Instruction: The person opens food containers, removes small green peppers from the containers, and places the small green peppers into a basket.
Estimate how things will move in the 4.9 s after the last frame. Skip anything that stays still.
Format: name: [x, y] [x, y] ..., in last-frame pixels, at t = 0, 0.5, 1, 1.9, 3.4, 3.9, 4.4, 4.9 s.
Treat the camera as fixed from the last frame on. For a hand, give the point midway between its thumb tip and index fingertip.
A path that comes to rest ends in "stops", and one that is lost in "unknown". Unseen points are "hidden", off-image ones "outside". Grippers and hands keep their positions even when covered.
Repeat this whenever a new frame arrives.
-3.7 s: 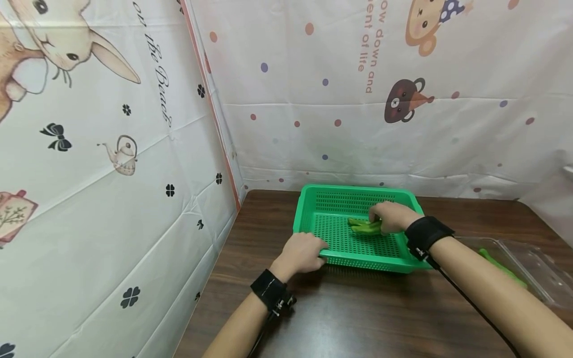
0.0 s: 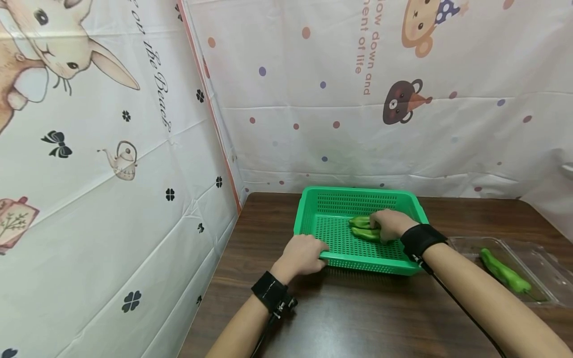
small green pepper: [505, 271] [505, 271] [505, 271] [505, 271] [505, 271] [505, 271] [503, 278] [492, 267]
right hand: [382, 236] [381, 231] [386, 227] [409, 223] [484, 250] [495, 260] [496, 270] [500, 273]

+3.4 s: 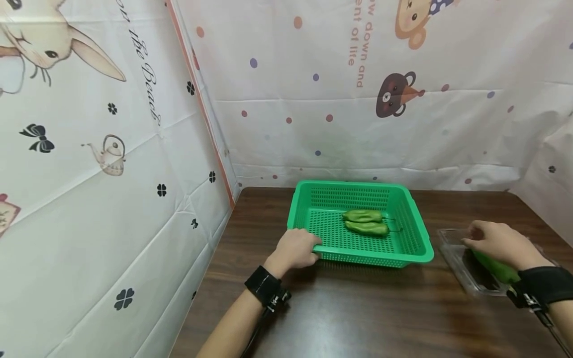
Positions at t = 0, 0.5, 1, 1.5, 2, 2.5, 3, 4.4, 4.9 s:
small green pepper: [493, 266] [493, 266] [491, 268] [482, 258] [474, 254] stops
right hand: [474, 242] [484, 251] [485, 261] [488, 264] [485, 262] stops

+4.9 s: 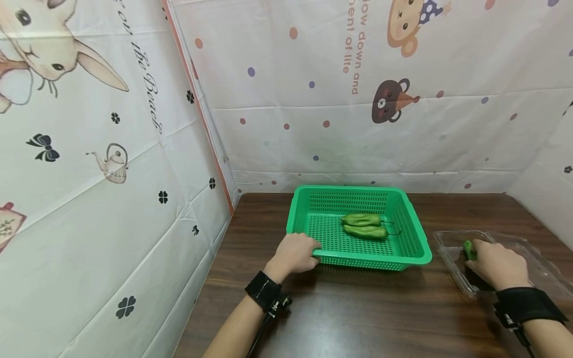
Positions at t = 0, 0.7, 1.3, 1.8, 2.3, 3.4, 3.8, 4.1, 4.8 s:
small green pepper: [472, 253] [471, 252] [470, 252] [470, 252] [470, 251] [470, 246] [469, 244] [469, 243] [464, 240]
right hand: [480, 262] [479, 261] [477, 261] [477, 261] [478, 262] [476, 255] [476, 254] [476, 254] [469, 249]

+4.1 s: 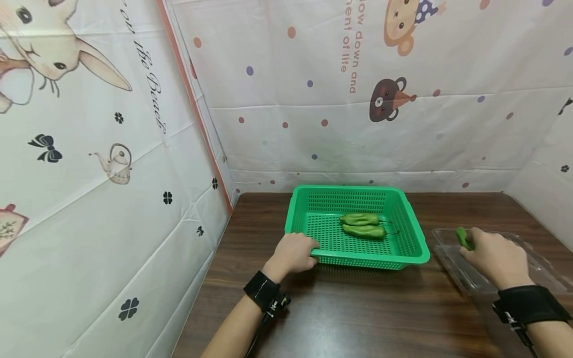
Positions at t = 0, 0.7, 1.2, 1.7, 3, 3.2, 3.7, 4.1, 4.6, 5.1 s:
small green pepper: [466, 241] [462, 238] [461, 235] [460, 237] [454, 229] [453, 227] [448, 225] [441, 224] [431, 221] [420, 219]
right hand: [474, 252] [467, 247] [466, 245] [466, 247] [459, 237] [458, 235] [452, 233] [445, 232] [435, 228] [422, 225]

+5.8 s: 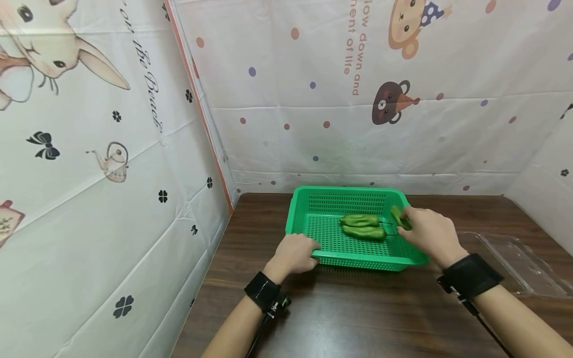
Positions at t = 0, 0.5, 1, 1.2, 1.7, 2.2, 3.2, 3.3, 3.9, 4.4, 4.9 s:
small green pepper: [403, 221] [392, 221] [384, 222] [382, 223] [376, 231] [375, 233] [372, 242] stops
right hand: [404, 228] [395, 227] [387, 228] [386, 229] [382, 237] [382, 238] [381, 244] [381, 246] stops

